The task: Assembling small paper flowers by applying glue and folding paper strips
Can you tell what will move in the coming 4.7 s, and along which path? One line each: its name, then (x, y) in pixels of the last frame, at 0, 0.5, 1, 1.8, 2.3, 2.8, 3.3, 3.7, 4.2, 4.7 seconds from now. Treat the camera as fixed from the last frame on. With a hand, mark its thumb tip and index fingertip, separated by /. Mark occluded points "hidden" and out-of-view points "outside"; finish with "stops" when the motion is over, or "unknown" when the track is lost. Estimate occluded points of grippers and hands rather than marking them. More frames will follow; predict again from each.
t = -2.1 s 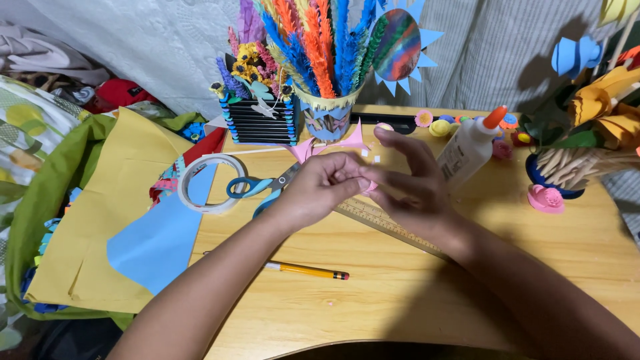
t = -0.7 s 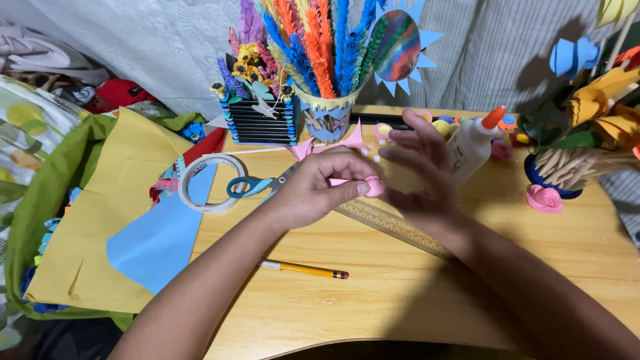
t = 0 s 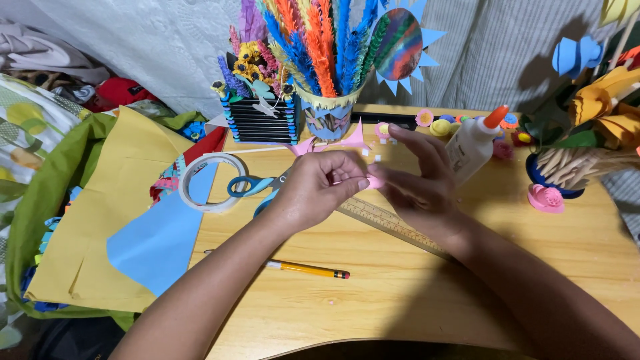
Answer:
rolled pink paper flower: (373, 182) (372, 188) (373, 185) (371, 182) (370, 191) (373, 181) (372, 180) (371, 186) (373, 195) (358, 187)
left hand: (366, 187)/(363, 185) (362, 188)/(361, 186) (372, 184)/(378, 177) (364, 187)/(361, 184) (367, 188)/(367, 183) (367, 183)/(371, 176) (367, 188)/(364, 184) (361, 183)/(358, 186) (373, 192)/(382, 188) (376, 191)/(376, 185)
right hand: (373, 175)/(371, 172) (370, 186)/(370, 182) (371, 183)/(377, 155) (371, 176)/(368, 173) (366, 190)/(365, 183) (370, 184)/(373, 166) (375, 173)/(374, 171) (371, 180)/(368, 177) (363, 196)/(369, 180) (371, 182)/(369, 178)

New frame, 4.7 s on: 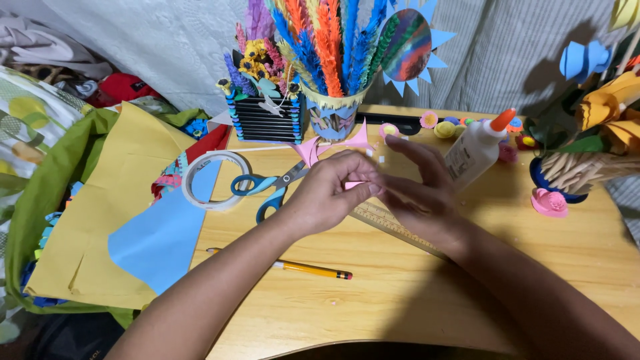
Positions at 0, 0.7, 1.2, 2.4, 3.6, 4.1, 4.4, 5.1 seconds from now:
rolled pink paper flower: (362, 186) (375, 187) (378, 187) (381, 185) (374, 169) (371, 176) (373, 173) (371, 182)
left hand: (379, 191)/(380, 185) (366, 188)/(362, 188) (377, 184)/(385, 179) (376, 185)/(383, 180) (374, 169)/(367, 163) (369, 178)/(361, 176) (360, 169)/(362, 169) (363, 175)/(364, 174)
right hand: (375, 182)/(373, 178) (374, 183)/(374, 180) (368, 193)/(372, 174) (376, 183)/(379, 171) (370, 185)/(370, 156) (373, 182)/(374, 180) (376, 175)/(382, 168) (378, 187)/(373, 178)

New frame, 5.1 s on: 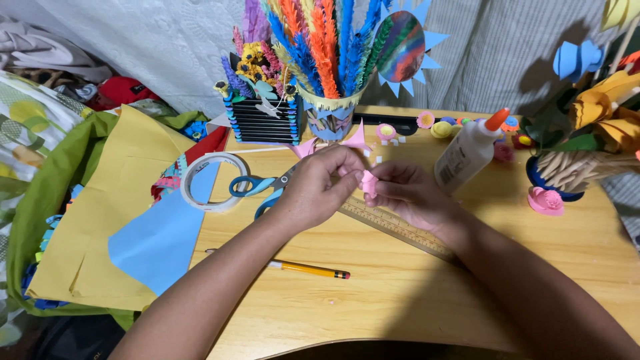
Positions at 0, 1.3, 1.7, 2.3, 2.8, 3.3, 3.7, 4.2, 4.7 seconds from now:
rolled pink paper flower: (368, 183) (387, 197) (366, 178) stops
white glue bottle with orange tip: (466, 154) (473, 138) (314, 97) (308, 115) (312, 116) (313, 118) (322, 125) (328, 134) (319, 126)
left hand: (359, 177)/(361, 176) (445, 139)/(449, 131) (337, 132)/(317, 97) (341, 147)/(326, 119) (339, 148)/(328, 122) (339, 148)/(328, 123) (348, 157)/(340, 130) (351, 163)/(345, 135) (346, 155)/(337, 127)
right hand: (375, 188)/(369, 179) (368, 178)/(362, 169) (373, 176)/(365, 170) (377, 177)/(371, 166) stops

